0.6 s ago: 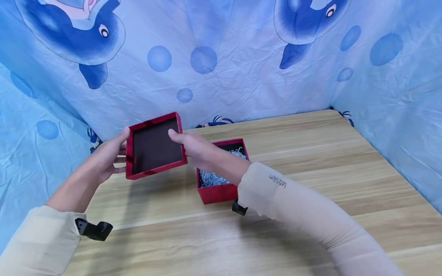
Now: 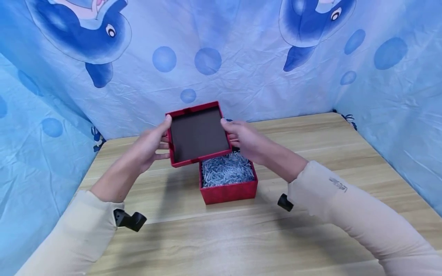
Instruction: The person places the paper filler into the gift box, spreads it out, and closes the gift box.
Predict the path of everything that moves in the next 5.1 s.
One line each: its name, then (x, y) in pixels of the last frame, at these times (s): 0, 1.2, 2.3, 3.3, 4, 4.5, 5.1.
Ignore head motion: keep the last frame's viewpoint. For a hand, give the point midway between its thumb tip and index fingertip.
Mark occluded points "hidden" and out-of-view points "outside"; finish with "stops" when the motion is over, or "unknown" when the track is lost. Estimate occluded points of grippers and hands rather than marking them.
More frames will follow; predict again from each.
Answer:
red gift box lid with ribbon bow: (198, 134) (224, 130) (219, 122) (221, 124) (224, 128) (225, 134) (225, 135)
left hand: (168, 125) (194, 123) (187, 112) (185, 115) (189, 129) (189, 143) (189, 151)
right hand: (218, 122) (248, 121) (253, 115) (253, 117) (251, 121) (256, 133) (254, 148)

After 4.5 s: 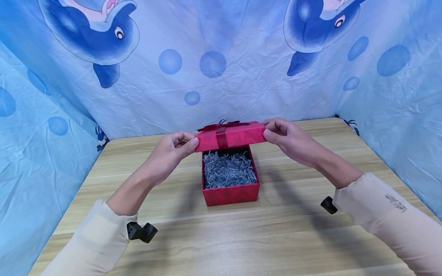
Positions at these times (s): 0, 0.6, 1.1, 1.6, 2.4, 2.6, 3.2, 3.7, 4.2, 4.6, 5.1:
red gift box lid with ribbon bow: (230, 136) (230, 137) (230, 138) (231, 141) (231, 149) (230, 150) (230, 156) (230, 160) (229, 162) (229, 165) (229, 167)
left hand: (194, 144) (194, 152) (194, 155) (195, 158) (195, 166) (195, 167) (196, 173) (196, 178) (195, 181) (197, 185) (197, 188)
right hand: (261, 135) (258, 150) (259, 152) (259, 155) (259, 162) (258, 163) (256, 169) (255, 174) (254, 176) (255, 180) (254, 182)

